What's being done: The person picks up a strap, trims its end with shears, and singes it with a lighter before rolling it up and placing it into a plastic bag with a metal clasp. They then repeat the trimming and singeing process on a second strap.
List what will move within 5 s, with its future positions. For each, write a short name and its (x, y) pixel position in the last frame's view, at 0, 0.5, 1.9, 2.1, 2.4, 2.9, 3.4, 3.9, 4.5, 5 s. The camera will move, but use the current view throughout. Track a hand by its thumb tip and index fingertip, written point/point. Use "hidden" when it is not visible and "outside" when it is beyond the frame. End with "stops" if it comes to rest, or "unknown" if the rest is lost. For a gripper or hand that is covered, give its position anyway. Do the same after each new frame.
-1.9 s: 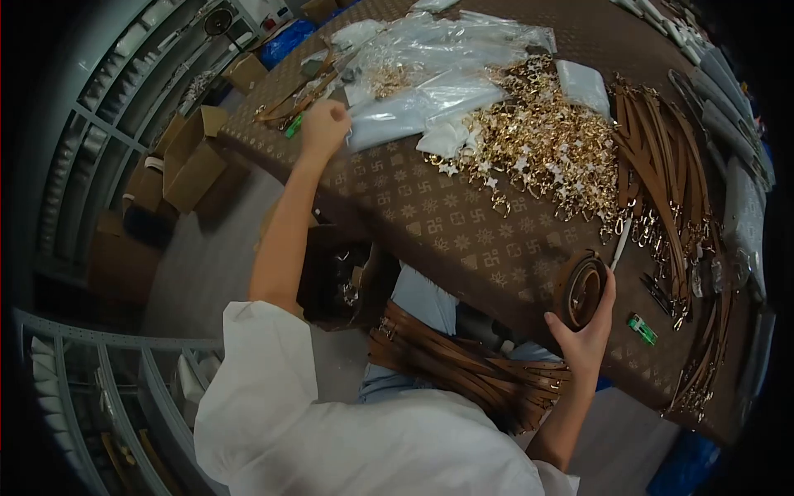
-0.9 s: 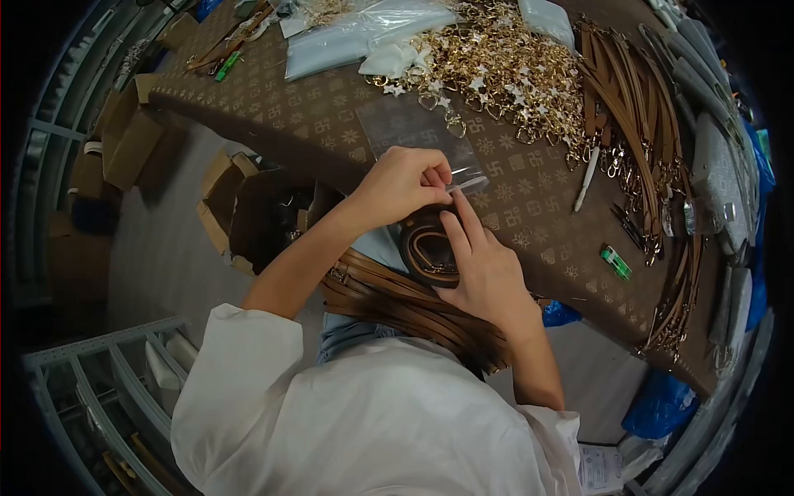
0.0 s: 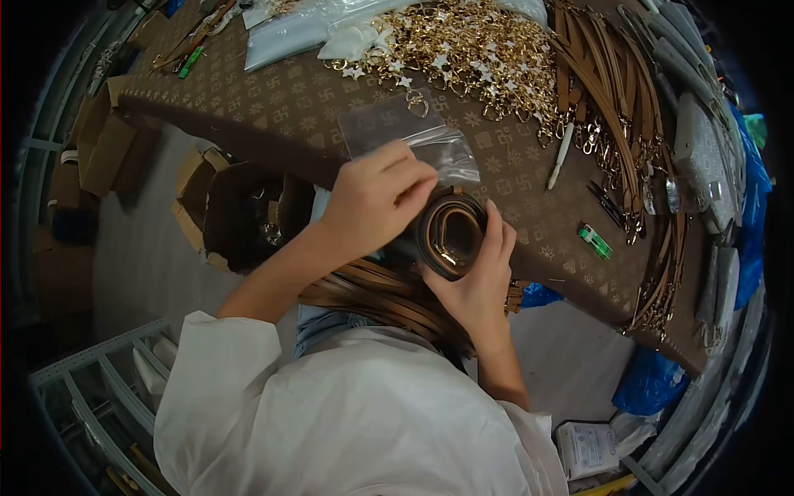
coiled brown leather strap: (452, 233) (458, 238) (422, 207) (412, 179) (413, 159) (397, 127) (394, 128) (391, 127) (387, 122) (388, 119)
clear plastic bag: (407, 140) (417, 175) (408, 190) (415, 178) (412, 167) (406, 149) (402, 145) (401, 145) (395, 137) (396, 134)
gold clasp with star charm: hidden hidden hidden hidden hidden (505, 113) (504, 162) (504, 149) (439, 177) (427, 216)
left hand: (426, 183)/(428, 178) (432, 227)/(436, 216) (416, 213)/(429, 194) (433, 218)/(444, 201) (441, 211)/(457, 205) (400, 192)/(382, 238) (420, 212)/(407, 204) (416, 183)/(407, 188) (417, 167)/(408, 173) (416, 211)/(425, 186)
right hand: (427, 261)/(494, 202) (421, 262)/(510, 204) (427, 267)/(468, 232) (432, 247)/(457, 216) (455, 220)/(459, 190) (506, 105)/(518, 110) (514, 166)/(519, 166) (499, 152)/(520, 154) (463, 172)/(467, 162) (457, 211)/(457, 191)

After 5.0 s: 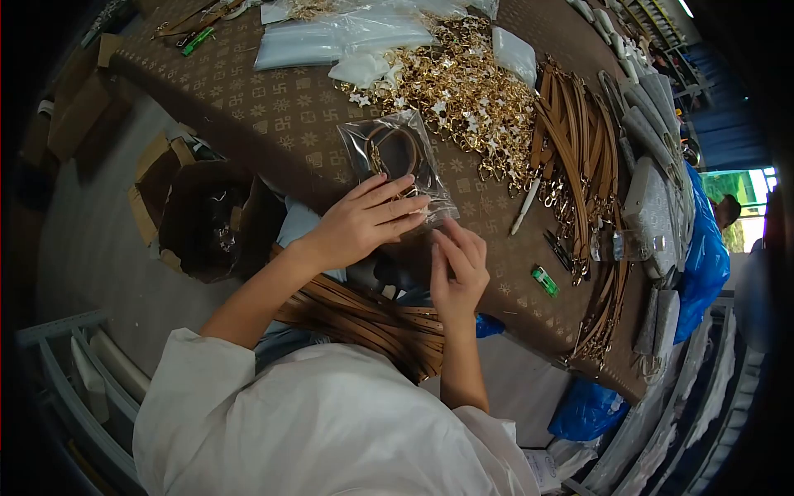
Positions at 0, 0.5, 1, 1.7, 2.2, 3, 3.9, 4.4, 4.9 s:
coiled brown leather strap: (392, 154) (394, 295) (384, 274) hidden hidden (218, 217) hidden hidden hidden
clear plastic bag: (396, 169) (414, 293) (399, 277) (410, 284) (406, 301) (220, 219) hidden hidden hidden
gold clasp with star charm: (427, 249) (416, 293) (408, 279) (404, 283) hidden hidden hidden hidden hidden
left hand: (402, 241)/(414, 220) (404, 264)/(421, 260) (394, 277)/(408, 249) (383, 280)/(383, 277) (372, 310)/(370, 303) (220, 243)/(214, 222) (311, 317)/(324, 285) (307, 317)/(321, 285) (303, 321)/(316, 290)
right hand: (437, 245)/(442, 229) (459, 300)/(475, 287) (439, 285)/(447, 287) (434, 284)/(441, 286) (413, 293)/(420, 285) (395, 324)/(399, 318) (398, 338)/(409, 320) (404, 334)/(408, 321) (400, 338)/(403, 331)

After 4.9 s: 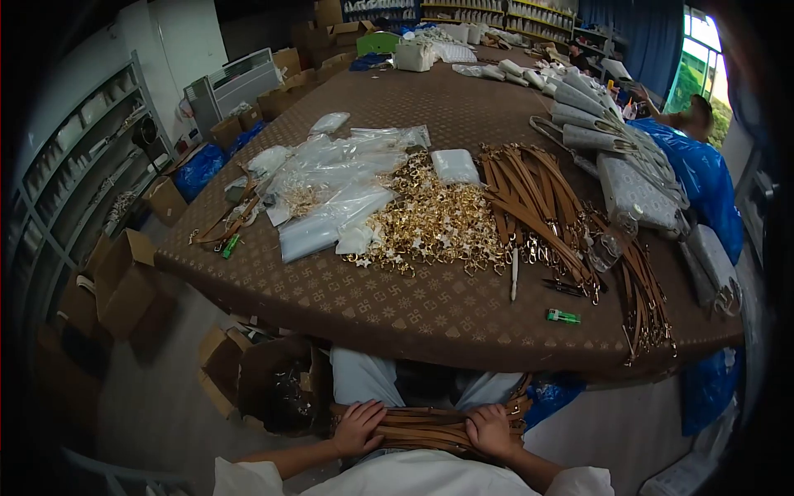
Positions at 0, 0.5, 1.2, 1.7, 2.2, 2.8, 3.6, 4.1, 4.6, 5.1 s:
long thin brown leather strap: hidden hidden (498, 406) (521, 407) (449, 352) (414, 325) (429, 328) (440, 338) stops
green lighter: (563, 316) (563, 316) (563, 316) (563, 316) (563, 316) (557, 316) (591, 310) stops
black thread shears: (564, 288) (564, 288) (564, 288) (564, 288) (564, 288) (564, 288) (559, 281) (466, 369) stops
left hand: (382, 436)/(385, 410) (387, 433)/(393, 405) (457, 418)/(464, 413) (420, 405)/(413, 409) (403, 358)/(403, 353) (399, 343)/(419, 349) (421, 350)/(439, 347) (437, 366)/(451, 366) (437, 370)/(441, 379) (437, 370)/(451, 371)
right hand: (468, 423)/(469, 416) (474, 428)/(473, 420) (530, 376)/(532, 384) (625, 366)/(616, 375) (458, 384)/(452, 380) (566, 323)/(566, 309) (567, 290)/(565, 285) (469, 371)/(469, 342) unknown

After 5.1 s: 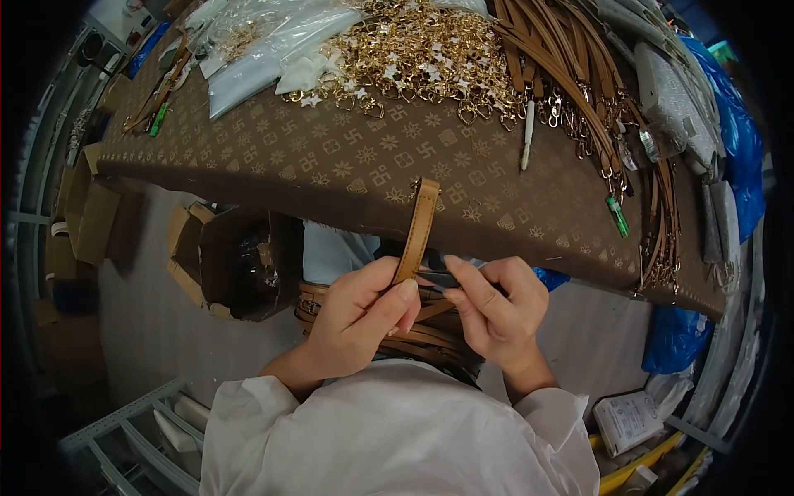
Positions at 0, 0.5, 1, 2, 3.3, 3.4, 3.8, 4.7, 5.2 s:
long thin brown leather strap: (417, 236) (424, 238) (426, 240) (432, 245) (453, 260) (465, 249) (459, 264) (459, 273) (435, 256)
black thread shears: (443, 277) (447, 270) (449, 272) (507, 270) (509, 243) (506, 250) (510, 243) (516, 248) (504, 279)
left hand: (405, 285)/(428, 284) (409, 290)/(435, 252) (411, 292)/(438, 252) (410, 295)/(442, 263) (430, 280)/(440, 257) (427, 282)/(438, 255) (429, 284)/(455, 285) (428, 298)/(457, 292) (424, 283)/(425, 278)
right hand: (445, 293)/(451, 258) (450, 286)/(457, 249) (453, 287)/(459, 252) (476, 279)/(488, 238) (473, 249)/(458, 247) (472, 247)/(459, 244) (475, 241)/(464, 257) (480, 242)/(470, 259) (490, 278)/(492, 243)

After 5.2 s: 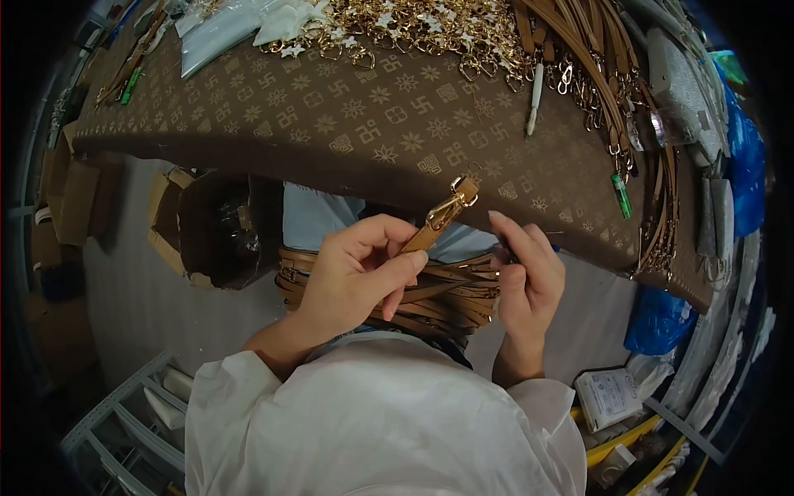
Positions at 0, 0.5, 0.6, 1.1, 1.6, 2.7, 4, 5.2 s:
long thin brown leather strap: (432, 228) (441, 243) (442, 243) (447, 241) (447, 229) (530, 264) hidden (370, 211)
black thread shears: (505, 254) (459, 266) (458, 265) (457, 264) (552, 157) stops
short brown leather handle strap: hidden hidden hidden hidden hidden hidden (432, 92) (461, 143)
left hand: (419, 259)/(420, 252) (431, 274)/(430, 269) (430, 276)/(429, 270) (432, 276)/(431, 271) (429, 265)/(428, 261) (525, 37)/(498, 39) (332, 182)/(363, 166) (396, 248)/(426, 223)
right hand: (496, 257)/(499, 216) (459, 281)/(474, 247) (459, 282)/(473, 249) (461, 283)/(480, 251) (549, 190)/(569, 165) (561, 303)/(541, 305) (452, 298)/(449, 286) (561, 175)/(568, 161)

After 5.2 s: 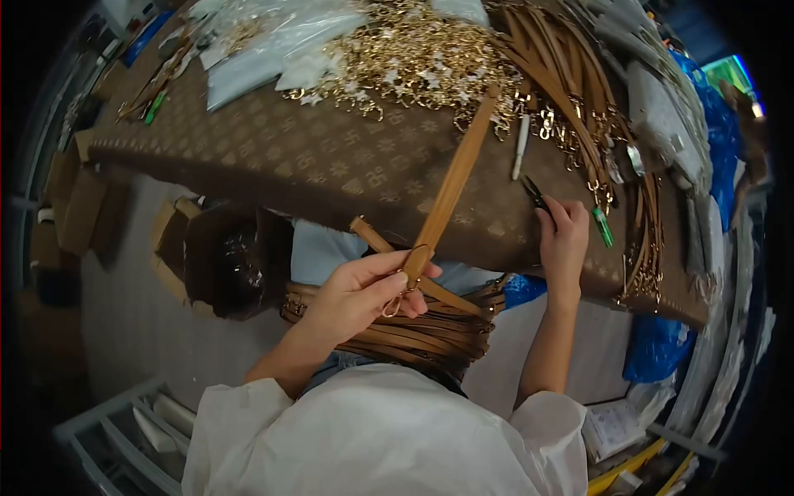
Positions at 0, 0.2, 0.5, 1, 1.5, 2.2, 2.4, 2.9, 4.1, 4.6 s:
long thin brown leather strap: (395, 254) (395, 254) (395, 254) (395, 254) (395, 254) (395, 254) (395, 254) (395, 254) (395, 254) (470, 256)
black thread shears: (537, 198) (545, 217) (451, 285) (446, 284) (444, 285) (445, 283) (446, 283) (462, 271) (545, 218) (554, 213)
short brown leather handle strap: (454, 186) (456, 188) (459, 186) (460, 188) (461, 185) (463, 183) (463, 183) (461, 183) (458, 185) (423, 177)
left hand: (401, 273)/(425, 254) (408, 281)/(432, 262) stops
right hand: (543, 211)/(549, 199) (541, 230)/(540, 225) (454, 295)/(459, 263) (446, 296)/(453, 262) (444, 297)/(451, 265) (446, 296)/(453, 262) (445, 296)/(454, 264) (455, 287)/(468, 256) (533, 222)/(550, 203) (477, 279)/(471, 276)

